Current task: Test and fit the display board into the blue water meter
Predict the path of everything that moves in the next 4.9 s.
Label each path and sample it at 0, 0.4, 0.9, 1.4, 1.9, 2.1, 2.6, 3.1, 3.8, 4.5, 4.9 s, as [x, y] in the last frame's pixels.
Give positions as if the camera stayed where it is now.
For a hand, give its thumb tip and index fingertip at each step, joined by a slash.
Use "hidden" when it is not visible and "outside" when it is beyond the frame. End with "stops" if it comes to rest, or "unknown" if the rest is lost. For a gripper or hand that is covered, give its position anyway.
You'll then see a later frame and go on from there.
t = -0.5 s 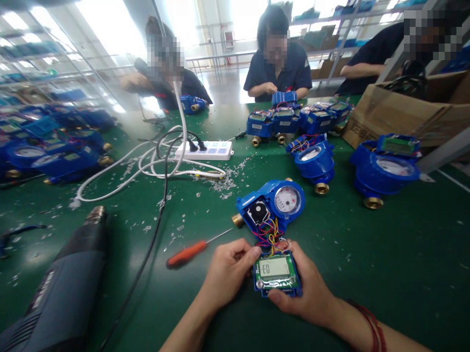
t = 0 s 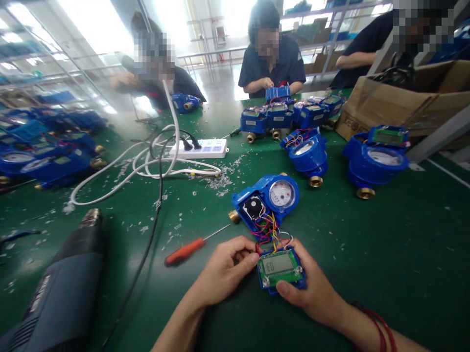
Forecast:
LCD display board in blue holder: [281, 270] [278, 269] [283, 268] [282, 268] [283, 267] [283, 268] [285, 271] [282, 270] [268, 273] [303, 266] [302, 269]
left hand: [261, 254]/[261, 258] [260, 252]/[261, 260] [263, 254]/[265, 261] [261, 251]/[261, 259] [263, 253]/[263, 259] [263, 253]/[263, 260] [265, 255]/[265, 262] [263, 251]/[263, 258] [257, 245]/[257, 246] [287, 277]/[281, 243] [278, 268]/[279, 256]
right hand: [277, 286]/[278, 251] [272, 290]/[271, 248] [282, 241]/[286, 241] [294, 234]/[288, 215] [297, 227]/[299, 220] [297, 227]/[298, 220] [289, 232]/[290, 227] [292, 224]/[285, 232] [275, 240]/[276, 246] [272, 265]/[264, 275] [318, 312]/[319, 299]

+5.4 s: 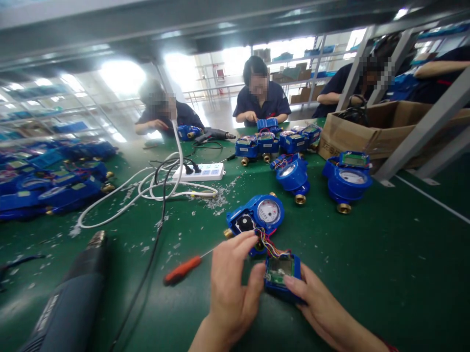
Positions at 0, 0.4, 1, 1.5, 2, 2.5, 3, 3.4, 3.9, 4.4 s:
LCD display board in blue holder: [283, 276] [276, 285] [270, 282] [256, 281] [273, 283] [289, 289] [287, 283] [279, 279] [275, 272] [272, 276]
left hand: [257, 263]/[256, 240] [261, 268]/[262, 263] [257, 271]/[255, 272] [240, 253]/[233, 265] [258, 261]/[256, 263] [269, 265]/[271, 262] [263, 264]/[261, 261] unknown
right hand: [283, 275]/[276, 257] [288, 282]/[272, 285] [270, 244]/[270, 238] [275, 241]/[273, 238] [276, 236]/[273, 238] [281, 307]/[277, 264] [301, 289]/[276, 268] [281, 321]/[279, 265] [283, 311]/[264, 296] [280, 290]/[277, 251]

